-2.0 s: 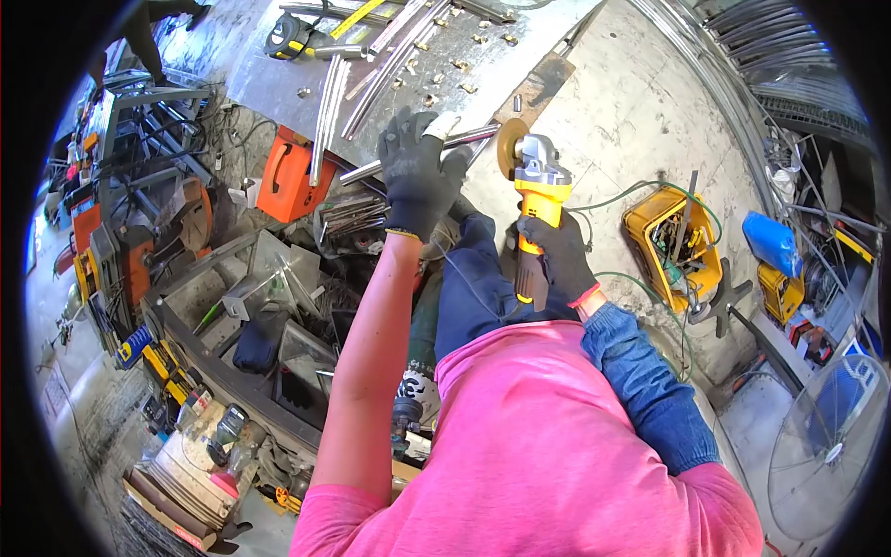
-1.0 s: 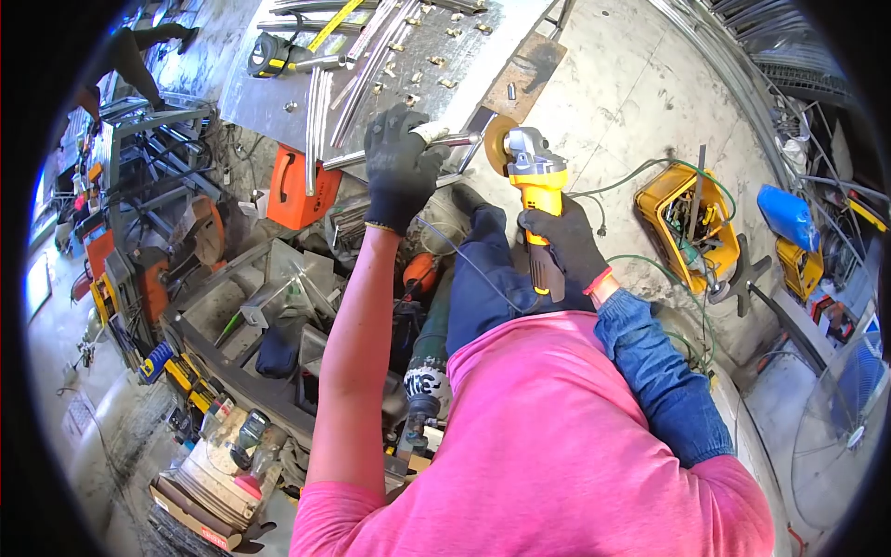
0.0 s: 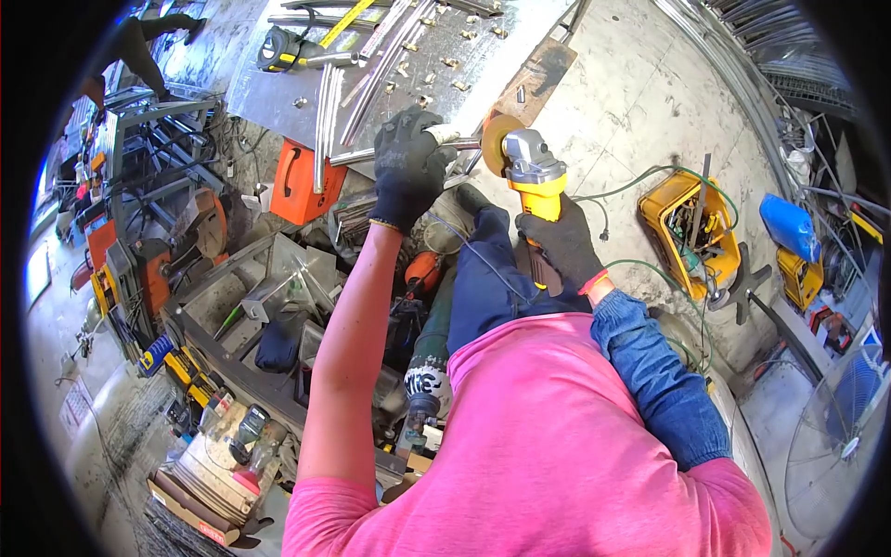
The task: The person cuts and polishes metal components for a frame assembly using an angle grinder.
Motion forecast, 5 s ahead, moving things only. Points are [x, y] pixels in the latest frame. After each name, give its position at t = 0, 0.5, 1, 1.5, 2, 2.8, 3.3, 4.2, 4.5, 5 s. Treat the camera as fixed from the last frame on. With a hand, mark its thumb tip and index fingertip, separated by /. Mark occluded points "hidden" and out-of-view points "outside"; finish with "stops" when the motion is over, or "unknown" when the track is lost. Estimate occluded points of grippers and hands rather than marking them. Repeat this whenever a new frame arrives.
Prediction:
yellow angle grinder: [537, 198] [539, 198] [536, 199] [537, 203] [533, 202] [535, 201] [533, 203] [550, 199] [611, 179] [619, 131]
long steel tube: [406, 150] [407, 149] [407, 150] [406, 150] [405, 149] [404, 150] [404, 151] [407, 149] [405, 151] [429, 85]
left hand: [444, 149]/[449, 129] [449, 152]/[450, 132] [448, 151]/[452, 131] [442, 150]/[446, 129] [445, 151]/[445, 131] [444, 151]/[443, 131] [448, 151]/[446, 132] [443, 151]/[447, 127] [404, 165]/[407, 131] [439, 99]/[425, 86]
right hand: [519, 221]/[526, 202] [522, 220]/[526, 207] [517, 225]/[526, 209] [517, 229]/[526, 210] [517, 229]/[525, 210] [518, 226]/[523, 209] [517, 227]/[524, 213] [534, 214]/[535, 205] [596, 182]/[589, 170] [603, 140]/[593, 115]

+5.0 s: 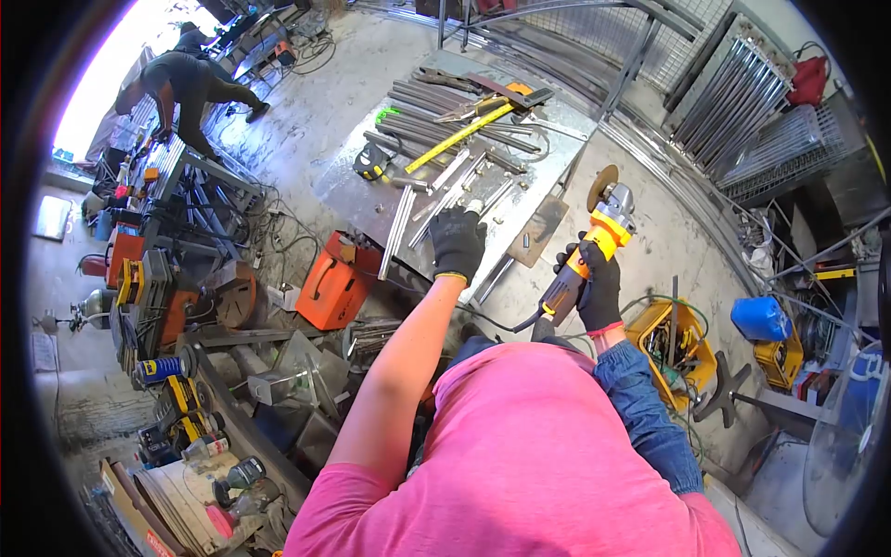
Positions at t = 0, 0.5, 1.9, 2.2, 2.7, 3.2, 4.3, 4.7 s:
yellow angle grinder: [596, 242] [530, 218] [344, 185] stops
long steel tube: [475, 219] [476, 235] [476, 235] [476, 235] [473, 242] [484, 224] [488, 222] [492, 221]
left hand: [482, 228]/[473, 218] [478, 259]/[456, 246] [363, 200]/[344, 207] [363, 194]/[339, 203] [449, 262]/[433, 243] [455, 266]/[448, 252] [469, 251]/[463, 240] [463, 251]/[463, 241]
right hand: [587, 246]/[580, 235] [521, 224]/[515, 214] [564, 251]/[564, 235] [518, 211]/[508, 198] [493, 219]/[485, 214] [514, 176]/[500, 159] [501, 209]/[489, 207] [482, 222]/[479, 223]

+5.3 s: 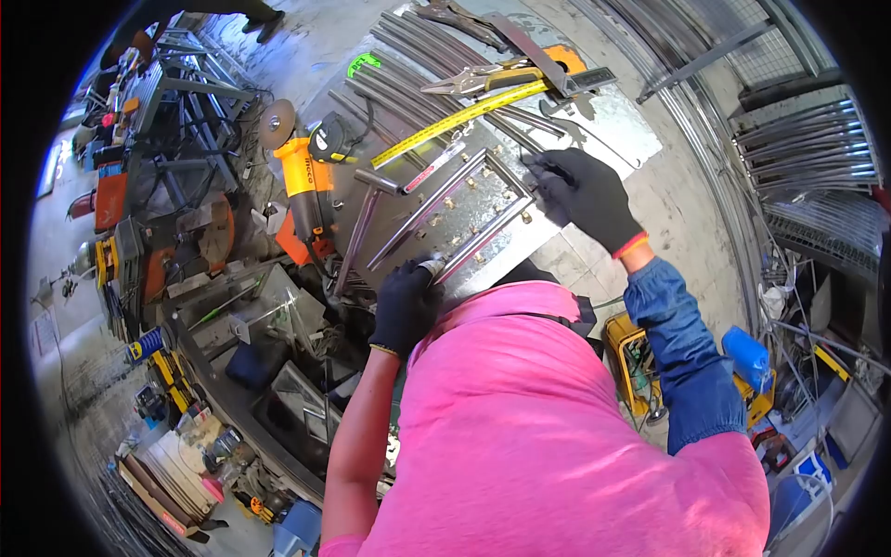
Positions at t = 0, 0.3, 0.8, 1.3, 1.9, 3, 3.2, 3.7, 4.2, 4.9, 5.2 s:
left hand: [433, 290]/[440, 268] [445, 286]/[438, 264] [439, 284]/[439, 262] [441, 276]/[436, 260] [496, 232]/[488, 222] [426, 302]/[414, 280] [426, 303]/[417, 275] [432, 297]/[421, 283] [435, 295]/[421, 287] [440, 293]/[417, 287] [438, 290]/[421, 277]
right hand: [545, 180]/[540, 159] [510, 183]/[516, 166] [514, 181]/[518, 166] [512, 178]/[517, 168] [514, 171]/[516, 166] [538, 221]/[558, 215] [525, 223]/[549, 212] [521, 220]/[547, 214] [515, 219]/[536, 208] [440, 239]/[433, 227] [437, 239]/[429, 228]

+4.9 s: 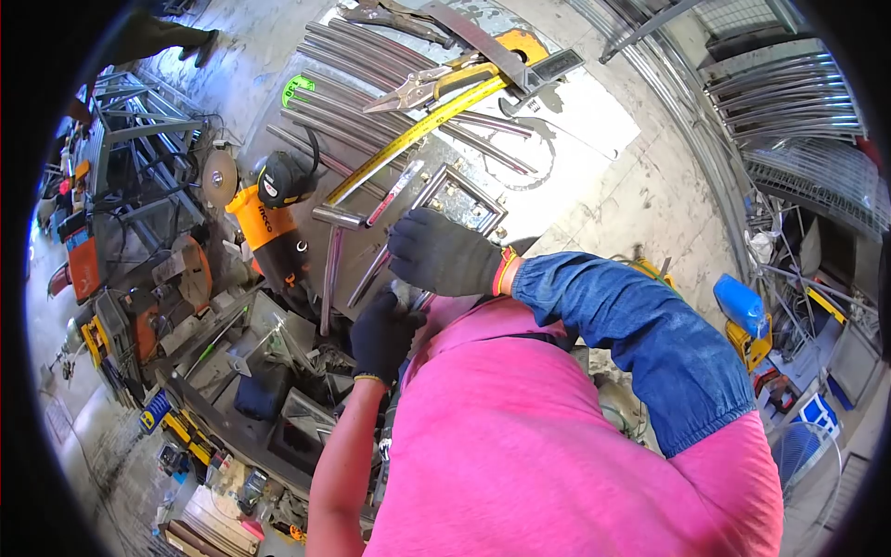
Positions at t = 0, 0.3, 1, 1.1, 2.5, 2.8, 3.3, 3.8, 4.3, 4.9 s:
left hand: [425, 318]/[401, 315] [422, 316]/[403, 304] [420, 323]/[399, 324] [421, 323]/[400, 330] [421, 314]/[404, 328] [421, 326]/[397, 316] [417, 321]/[408, 298] stops
right hand: [414, 272]/[405, 260] [411, 273]/[401, 262] [512, 233]/[509, 189] [512, 232]/[508, 189] [484, 238]/[503, 192] [492, 271]/[478, 247] [456, 280]/[445, 279] [460, 278]/[445, 275] [464, 269]/[455, 267] [465, 268]/[453, 266]

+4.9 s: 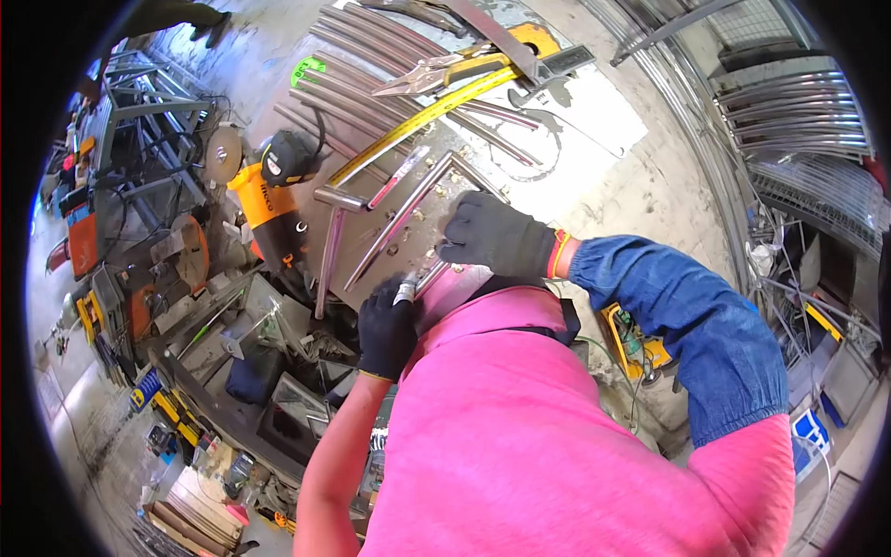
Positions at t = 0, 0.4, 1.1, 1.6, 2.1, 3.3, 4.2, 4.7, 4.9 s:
left hand: [416, 305]/[408, 283] [420, 306]/[411, 290] [423, 298]/[418, 282] [423, 296]/[418, 281] [424, 298]/[406, 279] [421, 293]/[403, 262] [421, 290]/[404, 264] [421, 289]/[414, 279] [421, 292]/[408, 276]
right hand: [465, 256]/[453, 254] [420, 287]/[409, 278] [411, 261]/[399, 240] [407, 263]/[397, 240] [411, 251]/[400, 234] [476, 177]/[487, 160] [470, 187]/[481, 161] stops

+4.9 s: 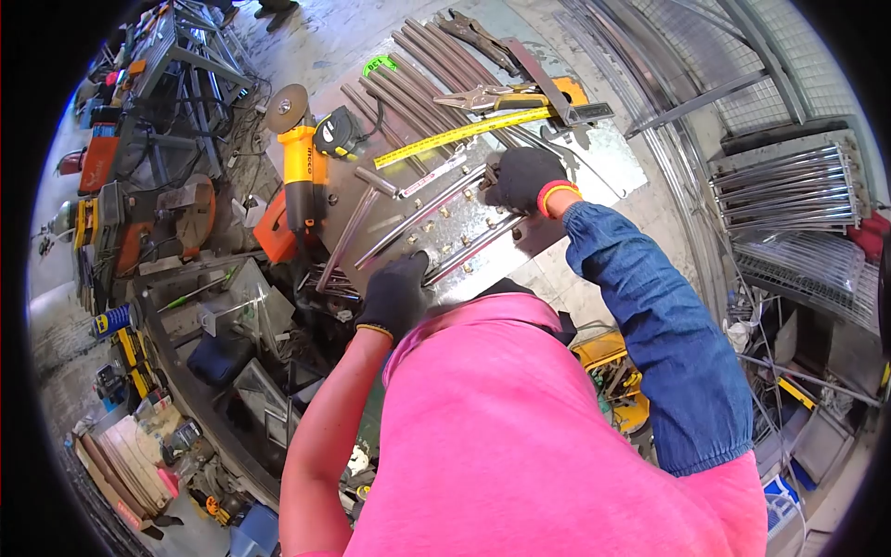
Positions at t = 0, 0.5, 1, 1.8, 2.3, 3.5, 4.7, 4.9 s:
short steel tube: [501, 185] [464, 186] [434, 205] [415, 209] [416, 209] [499, 217] [502, 191] [503, 188]
left hand: [428, 285]/[420, 266] [432, 273]/[422, 250] [453, 280]/[443, 255] [440, 274]/[425, 246] [445, 282]/[434, 245] [452, 246]/[451, 218] [409, 265]/[404, 255] [409, 264]/[404, 255]
right hand: [494, 195]/[507, 180] [470, 177]/[449, 191] [430, 198]/[430, 208] [409, 225]/[437, 225] [409, 200]/[426, 220] [504, 229]/[510, 215] [498, 199]/[511, 187] [496, 197]/[510, 185]

